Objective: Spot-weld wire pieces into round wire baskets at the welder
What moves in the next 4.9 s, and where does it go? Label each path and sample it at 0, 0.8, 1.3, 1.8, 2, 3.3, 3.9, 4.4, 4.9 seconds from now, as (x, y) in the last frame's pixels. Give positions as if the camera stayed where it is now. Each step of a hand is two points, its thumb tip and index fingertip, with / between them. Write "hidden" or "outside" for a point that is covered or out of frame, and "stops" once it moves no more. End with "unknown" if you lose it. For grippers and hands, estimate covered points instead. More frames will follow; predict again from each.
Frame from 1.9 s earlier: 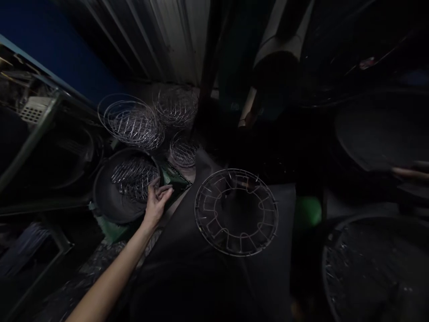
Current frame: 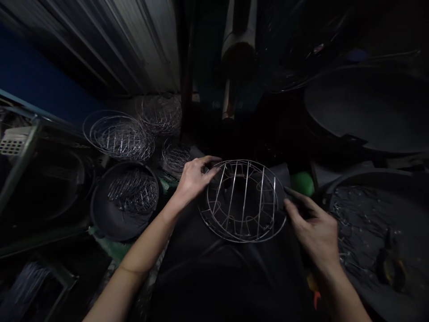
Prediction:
round wire basket frame with loops: (240, 203) (239, 203) (239, 203) (232, 199) (233, 197) (222, 184) (220, 182) (225, 174) (222, 165)
round wire grate with parallel bars: (247, 199) (241, 198) (240, 201) (241, 197) (241, 197) (216, 187) (214, 183) (218, 170) (216, 157)
left hand: (220, 168)/(222, 161) (214, 178)/(211, 162) (213, 174)/(213, 150) (220, 176)/(222, 151) (221, 179)/(220, 150) (185, 184)/(170, 155) (182, 178)/(166, 154) (182, 163)/(163, 144) (180, 147)/(165, 131)
right hand: (285, 200)/(285, 191) (272, 202)/(282, 191) (300, 211)/(312, 205) (299, 233)/(302, 221) (295, 235)/(298, 222) (252, 191)/(267, 175) (250, 176)/(257, 162) (256, 151)/(268, 135) (254, 144)/(284, 125)

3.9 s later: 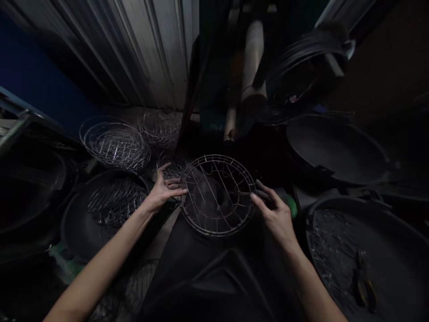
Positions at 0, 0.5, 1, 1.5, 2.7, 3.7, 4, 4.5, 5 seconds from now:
round wire basket frame with loops: (218, 197) (223, 188) (221, 180) (219, 177) (245, 239) (263, 221) (267, 218) (267, 219) (254, 211)
round wire grate with parallel bars: (218, 197) (223, 185) (220, 173) (218, 171) (245, 243) (267, 231) (268, 227) (264, 225) (254, 216)
left hand: (187, 190)/(170, 165) (190, 175)/(170, 155) (189, 160)/(172, 144) (189, 158)/(172, 141) (246, 219)/(273, 156) (218, 239)/(207, 193) (242, 220)/(220, 182) (229, 207)/(209, 170) (224, 200)/(204, 164)
right hand: (253, 193)/(256, 181) (260, 171)/(266, 158) (257, 165)/(279, 152) (254, 164)/(276, 152) (243, 217)/(248, 171) unknown

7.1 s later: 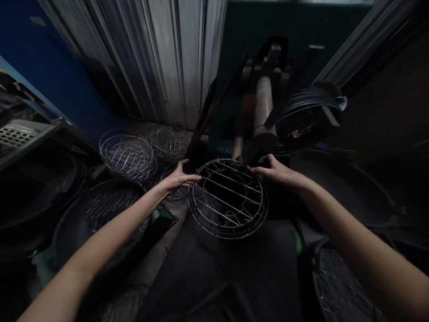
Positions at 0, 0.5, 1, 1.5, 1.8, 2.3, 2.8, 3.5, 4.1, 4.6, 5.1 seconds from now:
round wire basket frame with loops: (229, 200) (228, 200) (229, 200) (227, 200) (228, 199) (229, 200) (230, 199) (230, 202) (231, 201) (228, 219) (266, 282)
round wire grate with parallel bars: (228, 193) (228, 193) (228, 193) (227, 194) (228, 193) (229, 194) (229, 193) (231, 196) (230, 196) (228, 221) (266, 278)
left hand: (202, 177)/(190, 160) (201, 178)/(188, 159) (202, 178)/(188, 159) (202, 180)/(188, 161) (201, 179)/(188, 161) (202, 181)/(189, 162) (203, 182)/(189, 163) (204, 184)/(188, 166) (203, 181)/(188, 164) (204, 201)/(189, 172) (237, 280)/(270, 244)
right hand: (249, 168)/(258, 162) (248, 168)/(258, 160) (249, 170)/(249, 160) (249, 170)/(247, 161) (249, 171)/(247, 165) (249, 171)/(249, 163) (248, 171)/(250, 162) (250, 170)/(257, 160) (250, 169)/(257, 161) (254, 199)/(262, 182) (316, 255)/(299, 236)

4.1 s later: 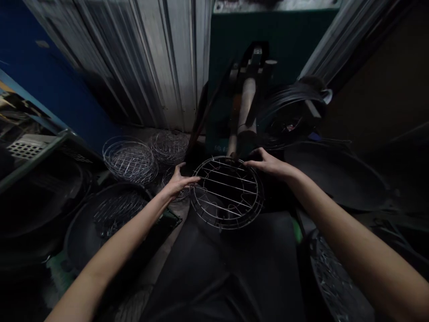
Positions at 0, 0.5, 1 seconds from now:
round wire basket frame with loops: (227, 194) (225, 210) (256, 257)
round wire grate with parallel bars: (226, 190) (225, 212) (256, 253)
left hand: (200, 177)/(186, 163) (202, 195)/(187, 170) (230, 256)/(256, 222)
right hand: (242, 162)/(249, 156) (248, 190)/(255, 175) (299, 230)/(287, 217)

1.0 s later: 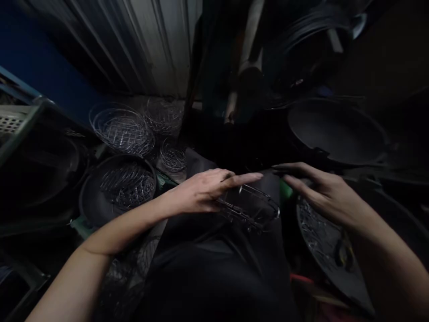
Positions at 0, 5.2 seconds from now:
left hand: (223, 203)/(248, 171) (226, 220)/(227, 213)
right hand: (288, 177)/(278, 168) (279, 199)/(287, 183)

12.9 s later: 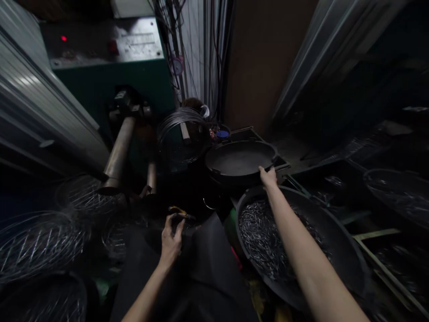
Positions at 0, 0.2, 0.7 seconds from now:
pliers with yellow and black handles: (180, 214) (196, 181) hidden
left hand: (183, 218)/(181, 214) (202, 192)/(202, 187) (248, 183)/(251, 178)

